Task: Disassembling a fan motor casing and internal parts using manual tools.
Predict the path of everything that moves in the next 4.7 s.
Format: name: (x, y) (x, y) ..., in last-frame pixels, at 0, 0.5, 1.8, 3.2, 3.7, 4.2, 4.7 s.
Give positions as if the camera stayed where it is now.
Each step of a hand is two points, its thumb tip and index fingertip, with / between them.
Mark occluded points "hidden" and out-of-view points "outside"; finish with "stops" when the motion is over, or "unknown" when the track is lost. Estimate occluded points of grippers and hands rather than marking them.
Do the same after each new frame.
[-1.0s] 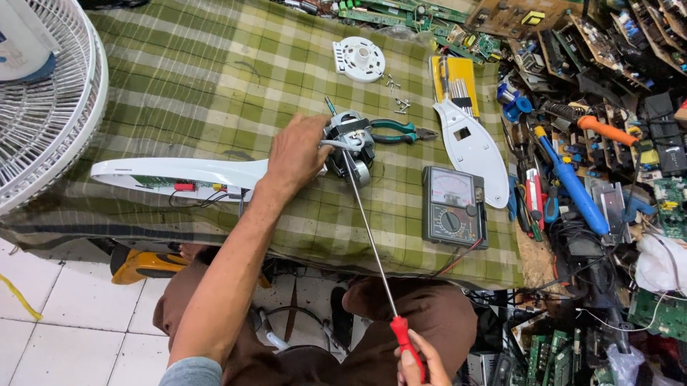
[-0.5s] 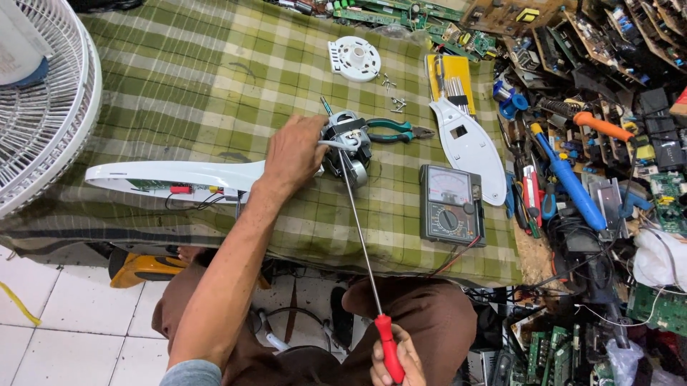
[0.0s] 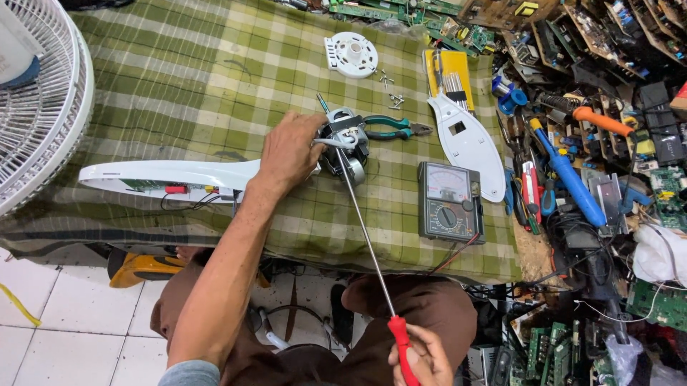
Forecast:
left hand: (324, 146)/(327, 121) (326, 150)/(328, 118) (328, 120)/(315, 127) stops
right hand: (407, 350)/(404, 328) (415, 344)/(413, 319) (397, 300)/(383, 309) (385, 273)/(372, 287) (378, 274)/(377, 281) (379, 262)/(368, 272) (369, 262)/(367, 270)

